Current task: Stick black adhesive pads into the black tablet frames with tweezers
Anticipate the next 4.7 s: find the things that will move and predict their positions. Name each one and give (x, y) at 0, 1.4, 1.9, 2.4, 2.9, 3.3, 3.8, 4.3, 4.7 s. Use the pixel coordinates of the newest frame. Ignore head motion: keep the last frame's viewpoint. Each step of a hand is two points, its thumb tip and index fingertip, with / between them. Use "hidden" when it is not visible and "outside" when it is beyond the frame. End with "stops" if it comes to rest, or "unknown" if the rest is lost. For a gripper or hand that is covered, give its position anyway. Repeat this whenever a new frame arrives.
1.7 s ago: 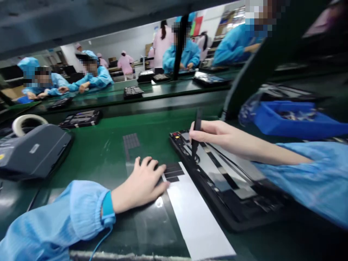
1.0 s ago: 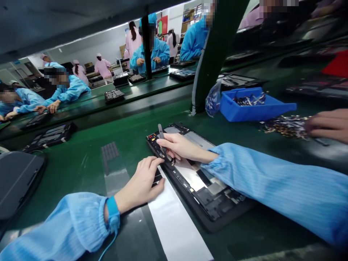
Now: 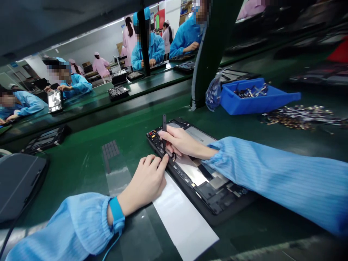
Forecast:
black tweezers: (165, 133) hidden hidden (181, 135) (137, 120) (133, 118) (174, 102) hidden hidden
black tablet frame: (198, 171) hidden hidden (145, 134) (110, 122) (104, 118) (76, 130) stops
left hand: (162, 174)/(169, 158) (176, 185)/(174, 163) (180, 186)/(178, 178) (182, 188)/(181, 178) (180, 191)/(182, 177) (177, 190)/(180, 177) (174, 190)/(181, 178) (171, 189)/(180, 176) (171, 188)/(180, 177)

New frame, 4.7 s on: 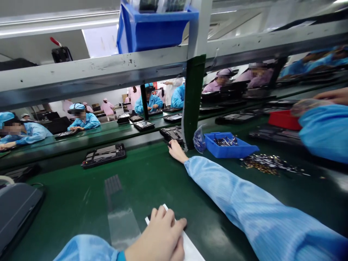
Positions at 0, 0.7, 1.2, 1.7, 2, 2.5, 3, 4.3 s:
black tweezers: hidden hidden hidden (168, 151) (209, 196) (229, 220) (187, 219) (195, 192)
black tablet frame: (173, 136) (170, 135) (168, 135) (158, 148) (172, 179) (195, 207) stops
left hand: (178, 237)/(186, 224) (181, 239)/(188, 225) (185, 245)/(190, 230) (186, 244)/(189, 228) (181, 244)/(179, 242) (169, 232)/(165, 232) (165, 237)/(169, 234) (169, 218)/(177, 205)

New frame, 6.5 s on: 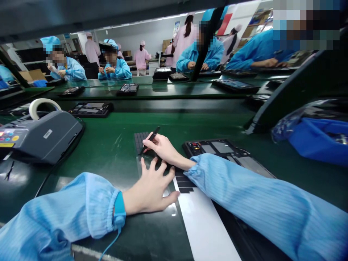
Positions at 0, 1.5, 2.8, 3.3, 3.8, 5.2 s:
black tweezers: (150, 141) (219, 150) (225, 152) (222, 151) (254, 129) (223, 133)
black tablet frame: (231, 167) (231, 167) (231, 167) (231, 167) (244, 189) (130, 107)
left hand: (178, 193)/(176, 169) (192, 182)/(206, 178) (204, 194)/(212, 190) (206, 207)/(210, 183) (207, 164)/(178, 165) (131, 110)/(133, 110)
right hand: (142, 141)/(146, 144) (208, 148)/(216, 159) (216, 145)/(219, 154) (214, 144)/(220, 154) (237, 128)/(246, 142) (218, 120)/(219, 131)

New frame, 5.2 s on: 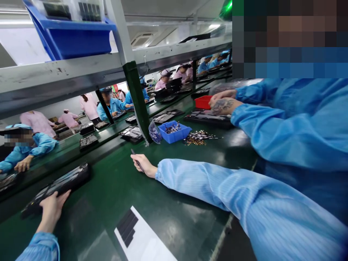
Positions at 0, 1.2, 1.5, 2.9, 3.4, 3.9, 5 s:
black tweezers: (138, 161) hidden hidden (193, 168) (201, 180) hidden (148, 179)
black tablet frame: (57, 188) outside stops
black tablet frame: (132, 134) (130, 140) (129, 138) (158, 190) (159, 197) (147, 206) (147, 206)
left hand: (64, 188)/(66, 186) (140, 225)/(138, 233) (141, 228)/(136, 236) (133, 203)/(123, 172) (131, 195)/(121, 172) (134, 219)/(128, 221) (138, 227)/(136, 226)
right hand: (130, 156)/(136, 161) (136, 142)/(138, 142) (134, 139)/(134, 141) (189, 181)/(184, 166) (195, 197)/(201, 183) unknown

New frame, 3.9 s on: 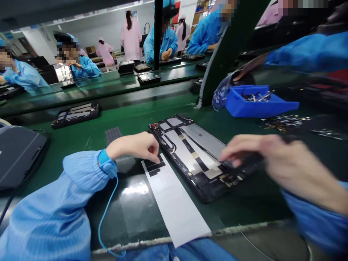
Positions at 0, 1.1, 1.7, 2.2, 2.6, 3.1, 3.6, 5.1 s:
black tweezers: hidden (199, 132) (195, 136) (211, 135) (128, 121) (114, 132) (114, 131) (167, 128)
left hand: (159, 159)/(153, 158) (160, 165)/(157, 164) (161, 160)/(172, 153) (166, 161)/(174, 160) (153, 155)/(150, 143) (147, 152)/(144, 142) (148, 153)/(143, 142) (154, 161)/(167, 152)

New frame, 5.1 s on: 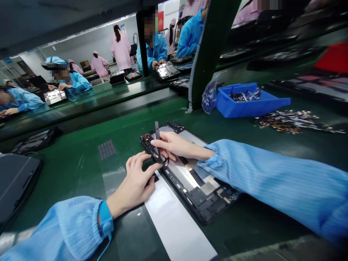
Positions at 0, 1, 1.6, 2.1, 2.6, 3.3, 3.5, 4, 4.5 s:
black tweezers: (158, 139) (160, 136) (162, 133) (207, 220) (162, 148) (141, 115) (141, 127) (143, 141) (146, 141)
black tablet frame: (188, 171) (188, 171) (188, 171) (195, 166) (151, 134) (123, 113) (113, 117) stops
left hand: (149, 176)/(161, 166) (151, 178)/(166, 169) (159, 188)/(169, 175) (159, 183)/(164, 167) (162, 184)/(166, 176) (152, 190)/(154, 174) (135, 217)/(131, 170) (113, 160)/(107, 167) (118, 163)/(109, 147)
right hand: (151, 142)/(155, 146) (152, 138)/(158, 141) (155, 137)/(162, 144) (197, 215)/(194, 217) unknown

